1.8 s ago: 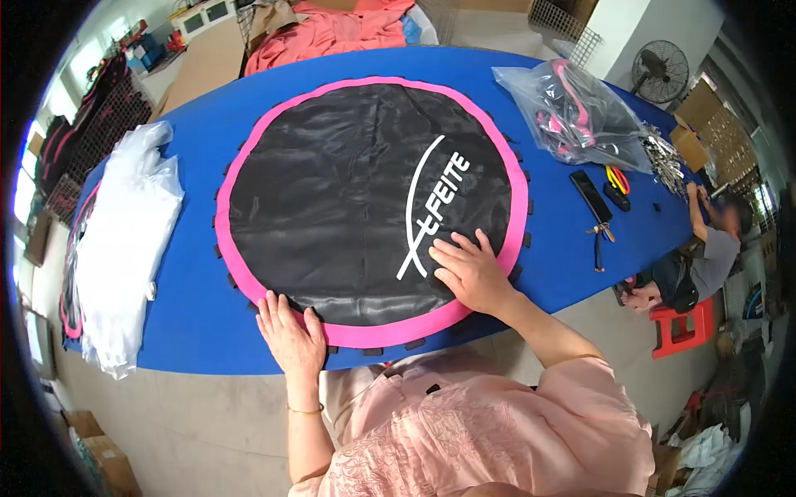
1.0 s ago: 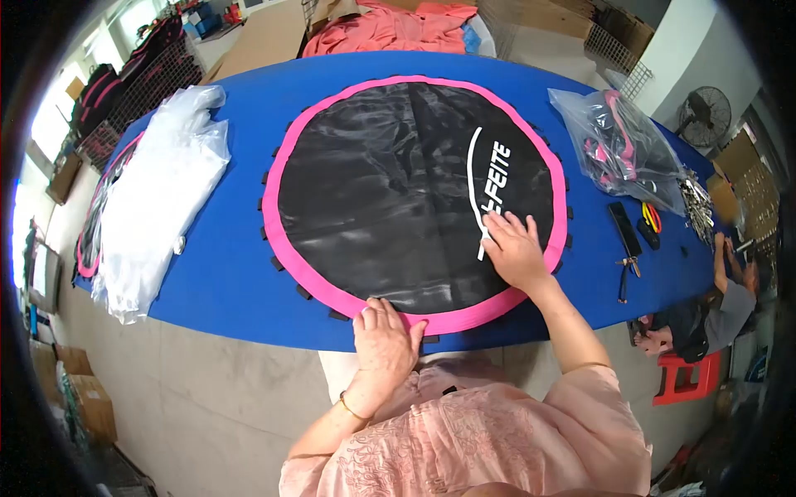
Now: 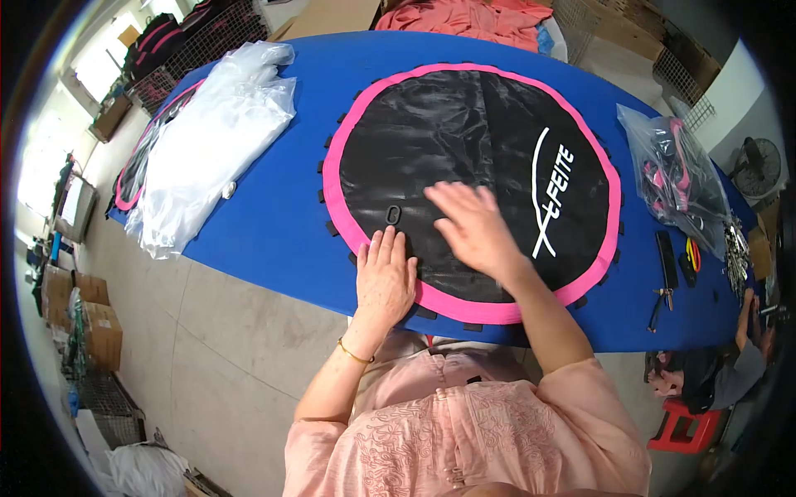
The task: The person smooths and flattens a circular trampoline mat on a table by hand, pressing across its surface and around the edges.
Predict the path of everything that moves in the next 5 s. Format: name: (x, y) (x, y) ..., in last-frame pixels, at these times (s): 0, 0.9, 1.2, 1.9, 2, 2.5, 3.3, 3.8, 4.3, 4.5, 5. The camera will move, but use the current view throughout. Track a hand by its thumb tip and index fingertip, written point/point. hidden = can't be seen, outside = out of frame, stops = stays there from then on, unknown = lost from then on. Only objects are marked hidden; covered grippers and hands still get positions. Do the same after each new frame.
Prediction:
left hand: (412, 260)/(400, 233) (427, 234)/(404, 207) (405, 226)/(383, 206) (457, 232)/(440, 207) (437, 230)/(418, 206) (466, 233)/(450, 204) (440, 219)/(422, 193) (406, 227)/(385, 202) (446, 230)/(428, 203) (418, 220)/(399, 196) (450, 218)/(434, 192)
right hand: (443, 222)/(434, 191) (536, 231)/(538, 213) unknown

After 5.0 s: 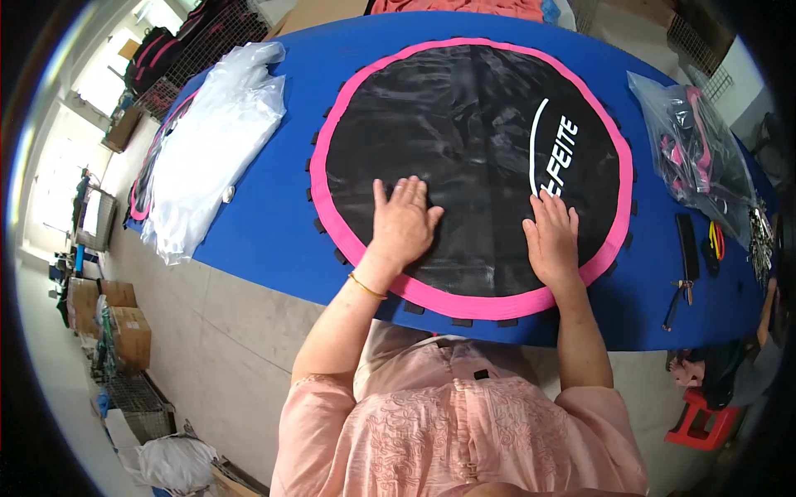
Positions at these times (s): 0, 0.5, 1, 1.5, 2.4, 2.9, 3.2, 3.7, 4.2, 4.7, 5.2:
left hand: (437, 208)/(420, 180) (366, 217)/(346, 197) (460, 228)/(443, 196) (436, 275)/(431, 243) (518, 320)/(536, 288) (508, 323)/(519, 305) (510, 333)/(515, 307) (502, 333)/(514, 313) (506, 331)/(515, 311) (514, 339)/(525, 333) (498, 307)/(510, 310)
right hand: (530, 222)/(536, 197) (530, 221)/(536, 197) (529, 222)/(536, 197) (528, 222)/(535, 198) (574, 87)/(564, 68) (509, 99)/(494, 89) (486, 108)/(463, 97) (471, 112)/(448, 102) (435, 108)/(423, 101) (388, 129)/(386, 100) (368, 165)/(346, 136)

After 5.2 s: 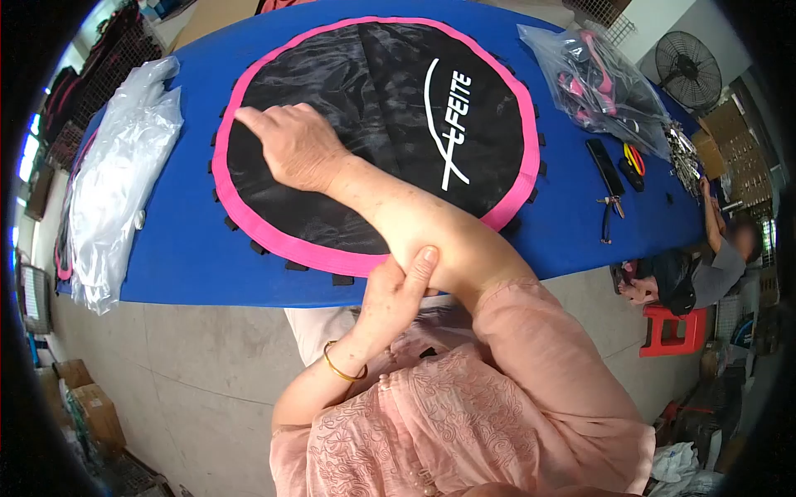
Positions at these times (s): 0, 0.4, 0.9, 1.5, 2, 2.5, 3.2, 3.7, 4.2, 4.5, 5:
small black oval ring: (348, 191) (348, 191) (417, 219) (379, 228) hidden hidden hidden hidden (281, 225) (310, 222) (362, 217)
left hand: (427, 245)/(441, 250) (381, 231)/(370, 208) (422, 252)/(418, 218) (395, 263)/(380, 229) (297, 201)/(280, 178) (305, 180)/(288, 156) (304, 208)/(271, 183) (314, 244)/(284, 219) (300, 247)/(278, 220) (359, 263)/(324, 232) (359, 244)/(352, 211)
right hand: (267, 139)/(243, 113) (371, 88)/(378, 65) (395, 102)/(399, 88) (395, 103)/(400, 87) (392, 109)/(395, 95) unknown

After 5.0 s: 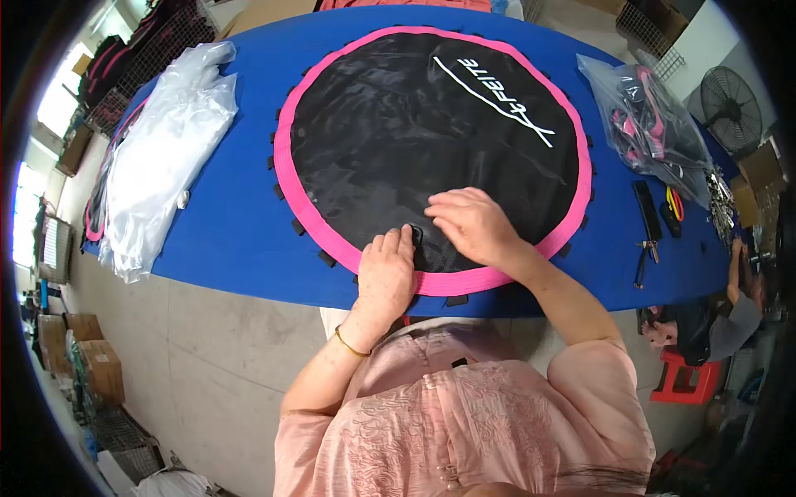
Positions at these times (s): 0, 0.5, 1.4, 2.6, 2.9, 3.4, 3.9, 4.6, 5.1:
left hand: (408, 260)/(405, 227) (317, 189)/(302, 163) (302, 169)/(288, 147) unknown
right hand: (441, 221)/(434, 212) (417, 238)/(406, 225) (310, 163)/(302, 146) (373, 108)/(376, 94) (321, 122)/(320, 108) (315, 175)/(305, 159) (341, 183)/(333, 163) (391, 153)/(387, 136) (383, 167)/(381, 145)

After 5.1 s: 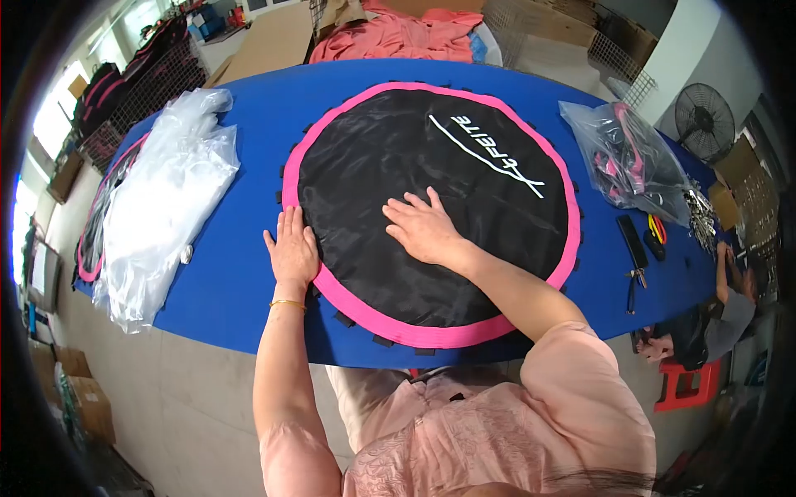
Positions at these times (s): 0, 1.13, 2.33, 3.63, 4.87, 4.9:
right hand: (392, 230)/(388, 208) (435, 205)/(436, 187) (333, 265)/(325, 245) (316, 213)/(310, 198) (489, 248)/(485, 230) (490, 247)/(487, 228)

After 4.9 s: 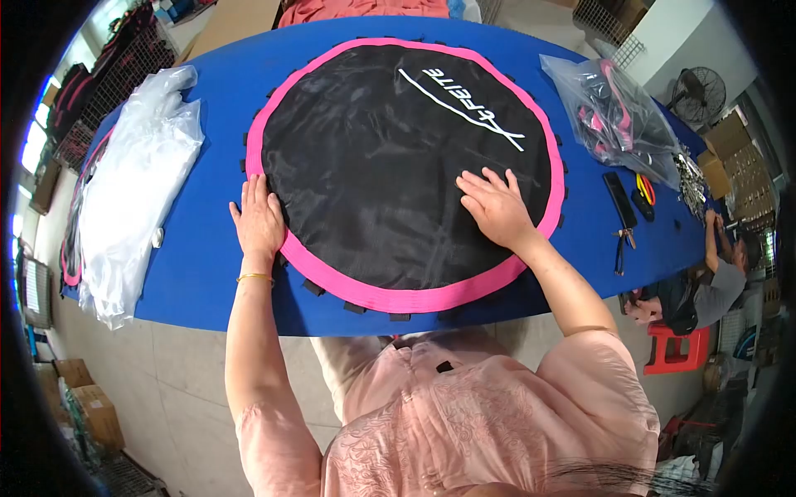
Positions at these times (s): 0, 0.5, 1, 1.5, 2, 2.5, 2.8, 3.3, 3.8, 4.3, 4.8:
right hand: (466, 202)/(462, 183) (458, 208)/(455, 187) (380, 166)/(381, 145) (397, 148)/(398, 130) (462, 189)/(463, 169) (428, 302)/(420, 276) (390, 300)/(378, 276) (459, 237)/(459, 217) (458, 244)/(457, 220) (460, 246)/(456, 221) (453, 262)/(445, 243)

